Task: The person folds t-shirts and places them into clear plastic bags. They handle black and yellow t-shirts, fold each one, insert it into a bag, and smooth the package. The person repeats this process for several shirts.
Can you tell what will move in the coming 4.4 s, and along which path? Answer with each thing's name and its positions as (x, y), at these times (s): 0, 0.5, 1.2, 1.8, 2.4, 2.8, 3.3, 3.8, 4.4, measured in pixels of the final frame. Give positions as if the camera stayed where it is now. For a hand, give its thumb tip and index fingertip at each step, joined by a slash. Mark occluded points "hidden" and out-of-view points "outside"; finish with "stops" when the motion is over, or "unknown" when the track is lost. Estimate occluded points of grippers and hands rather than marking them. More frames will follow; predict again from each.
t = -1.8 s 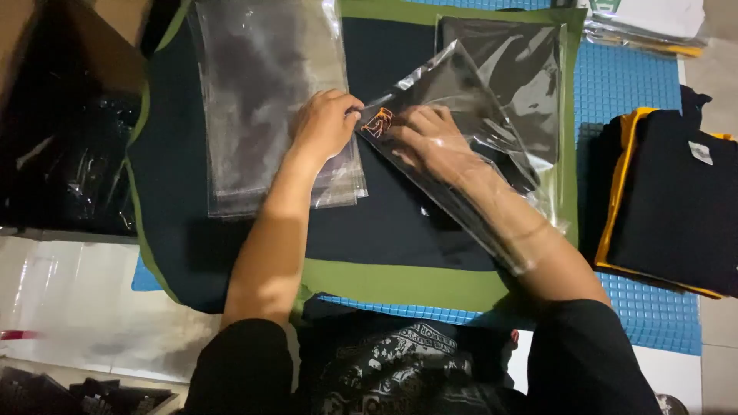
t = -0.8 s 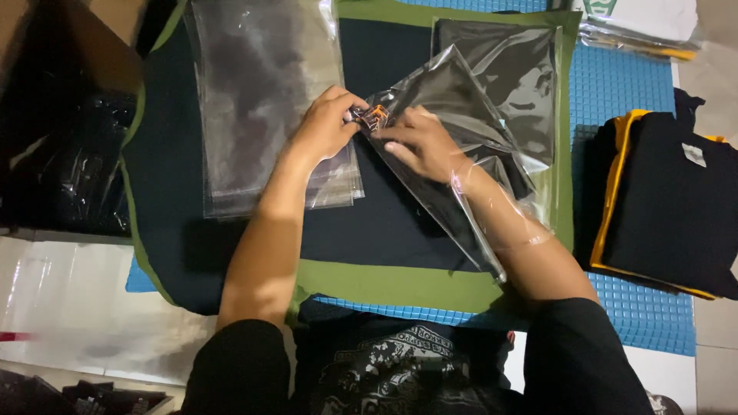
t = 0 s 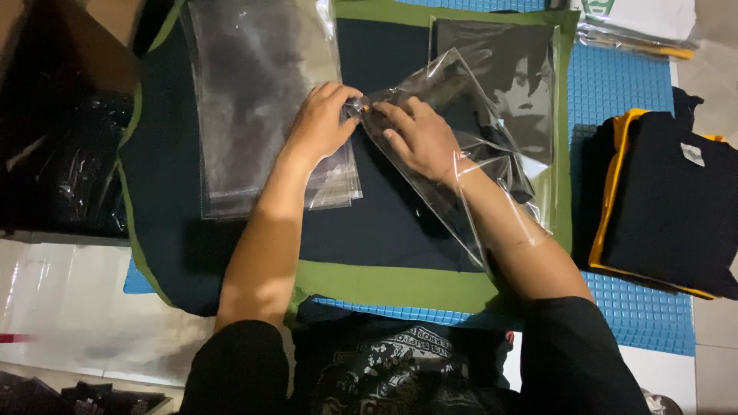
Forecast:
bagged black t-shirt with orange print: (455, 148) (454, 147) (454, 147) (447, 146) (445, 147) (446, 147) (446, 149) (445, 154) (458, 176)
left hand: (354, 120)/(359, 95) (349, 118)/(360, 91) (357, 105)/(361, 95) (320, 99)/(340, 76) (334, 92)/(344, 87) (335, 98)/(348, 92) (349, 111)/(360, 106) (353, 117)/(360, 109) (367, 123)/(364, 107)
right hand: (386, 132)/(379, 105) (391, 144)/(378, 105) (383, 136)/(375, 100) (378, 152)/(362, 127) (373, 152)/(367, 123) (365, 160)/(354, 126) (370, 165)/(354, 136) (409, 180)/(419, 120) (432, 239)/(453, 175)

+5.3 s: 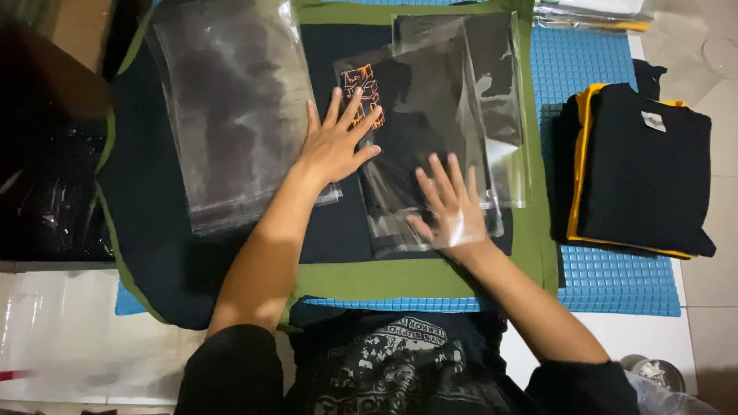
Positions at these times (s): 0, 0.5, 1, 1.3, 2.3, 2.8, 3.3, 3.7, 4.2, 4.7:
bagged black t-shirt with orange print: (421, 148) (419, 142) (416, 135) (412, 135) (408, 129) (409, 138) (415, 176) stops
left hand: (380, 149)/(380, 110) (387, 168)/(382, 130) (382, 237)/(387, 206) (383, 238)/(392, 209) (384, 237)/(394, 210) (371, 248)/(379, 218) (385, 228)/(380, 185) (406, 124)/(394, 89) (410, 128)/(395, 91) (405, 122)/(386, 88)
right hand: (410, 219)/(417, 170) (421, 232)/(422, 198) (398, 222)/(403, 178) (385, 220)/(386, 174) (401, 223)/(408, 176) (422, 287)/(425, 238) (474, 232)/(475, 183) (420, 134)/(435, 90) (420, 133)/(434, 92) (425, 131)/(450, 82)

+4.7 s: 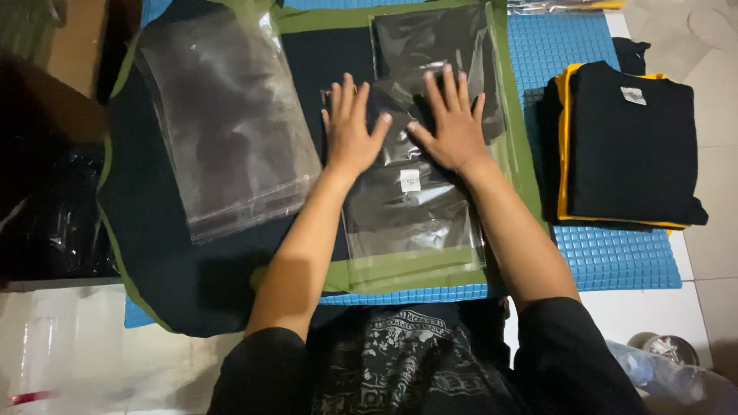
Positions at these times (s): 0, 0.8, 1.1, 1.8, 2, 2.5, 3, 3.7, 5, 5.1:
bagged black t-shirt with orange print: (406, 168) (408, 150) (443, 90) (446, 90) (447, 90) (445, 92) (442, 72) (442, 70) stops
left hand: (387, 116)/(367, 85) (348, 128)/(338, 113) (372, 115)/(359, 97) (394, 135)/(386, 126) (392, 128)/(377, 111) (394, 128)/(381, 114) (391, 113)/(380, 91) (396, 114)/(386, 101) (381, 108)/(374, 93) (396, 109)/(388, 91)
right hand: (408, 123)/(427, 73) (457, 140)/(471, 143) (506, 90)/(515, 90) (498, 103)/(511, 99) (508, 102)/(509, 99) (502, 107)/(502, 104) (501, 88)/(505, 72) (507, 83)/(503, 73) (555, 112)/(563, 93) (583, 155)/(586, 131)

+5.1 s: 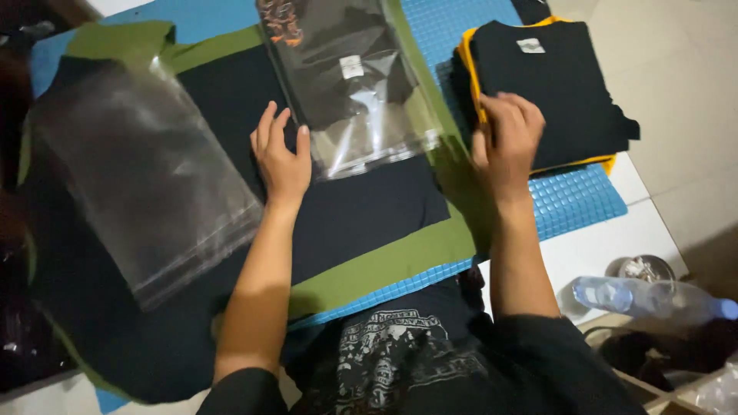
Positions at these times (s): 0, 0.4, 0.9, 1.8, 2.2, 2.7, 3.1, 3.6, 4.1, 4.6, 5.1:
folded black t-shirt: (548, 92) (548, 92) (539, 97) (526, 129) (521, 127) (409, 182) (360, 195) (358, 199) (309, 216) (276, 203) (281, 200)
left hand: (301, 125)/(287, 109) (379, 169)/(379, 171) (385, 172)/(384, 178) (461, 162)/(458, 166) (491, 155)/(476, 143) (356, 147)/(360, 124) (290, 201)/(277, 194) (305, 220)/(285, 208) (243, 192)/(242, 172) (212, 188)/(192, 189) (265, 257)/(245, 254)
right hand: (485, 123)/(477, 101) (559, 170)/(553, 130) (552, 168)/(556, 133) (510, 192)/(530, 166) (573, 157)/(591, 150) (445, 228)/(453, 240) (384, 251)/(380, 246) (408, 201)/(423, 190) (347, 251)/(351, 236) (335, 274)/(327, 269) (334, 212)/(347, 200)

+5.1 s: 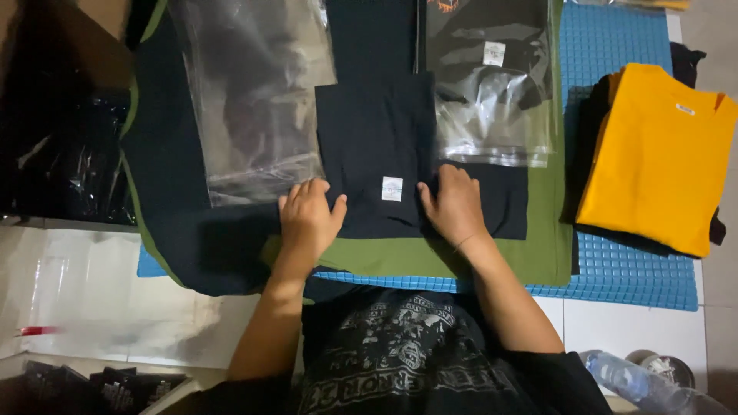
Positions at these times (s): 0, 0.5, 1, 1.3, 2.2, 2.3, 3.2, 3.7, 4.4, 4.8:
folded black t-shirt: (376, 156) (376, 142) (382, 136) (394, 138) (431, 118) (435, 116) (450, 112) (401, 170) (389, 156) (406, 149)
clear plastic bag: (254, 92) (254, 92) (254, 92) (265, 95) (339, 58) (341, 56) (346, 42) (352, 38) (340, 37) (340, 37)
left hand: (341, 202)/(326, 192) (373, 189)/(387, 182) (268, 193)/(269, 172) (270, 178)/(265, 175) (300, 151)/(296, 119) (299, 144)/(304, 123) (311, 84)/(319, 83) (352, 106)/(348, 95) (361, 101)/(357, 90) (367, 107)/(367, 98)
right hand: (421, 188)/(437, 182) (372, 225)/(388, 172) (399, 199)/(395, 169) (419, 189)/(419, 162) (445, 178)/(455, 160) (445, 178)/(457, 160) (457, 188)/(469, 170) (456, 212)/(454, 197) (439, 194)/(432, 179) (452, 185)/(450, 167)

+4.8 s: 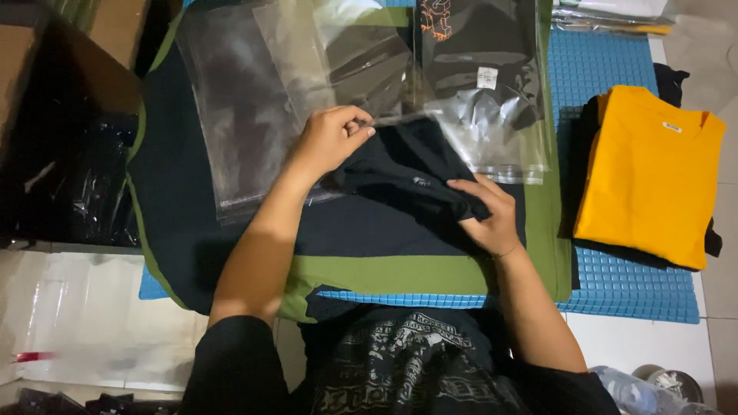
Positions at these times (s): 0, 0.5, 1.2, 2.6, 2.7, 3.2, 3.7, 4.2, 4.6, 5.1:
folded black t-shirt: (406, 168) (427, 154) (432, 157) (416, 139) (414, 140) (415, 142) (403, 143) (381, 161) (369, 149) (368, 150)
clear plastic bag: (340, 63) (367, 65) (375, 76) (398, 133) (398, 136) (394, 138) (408, 147) (395, 169) (386, 161) (383, 158)
left hand: (368, 129)/(368, 121) (377, 134)/(385, 121) (394, 138)/(396, 114) (373, 142)/(405, 138) (376, 151)/(411, 146) (375, 148)/(418, 134) (380, 171)/(434, 182) (364, 218)/(375, 202) (385, 239)/(408, 246) (262, 87)/(272, 83)
right hand: (451, 202)/(449, 185) (465, 190)/(464, 173) (467, 195)/(469, 181) (461, 198)/(467, 183) (460, 195)/(464, 178) (459, 187)/(465, 163) (423, 187)/(420, 154) (413, 197)/(398, 165) (403, 171)/(392, 132) (404, 209)/(371, 173)

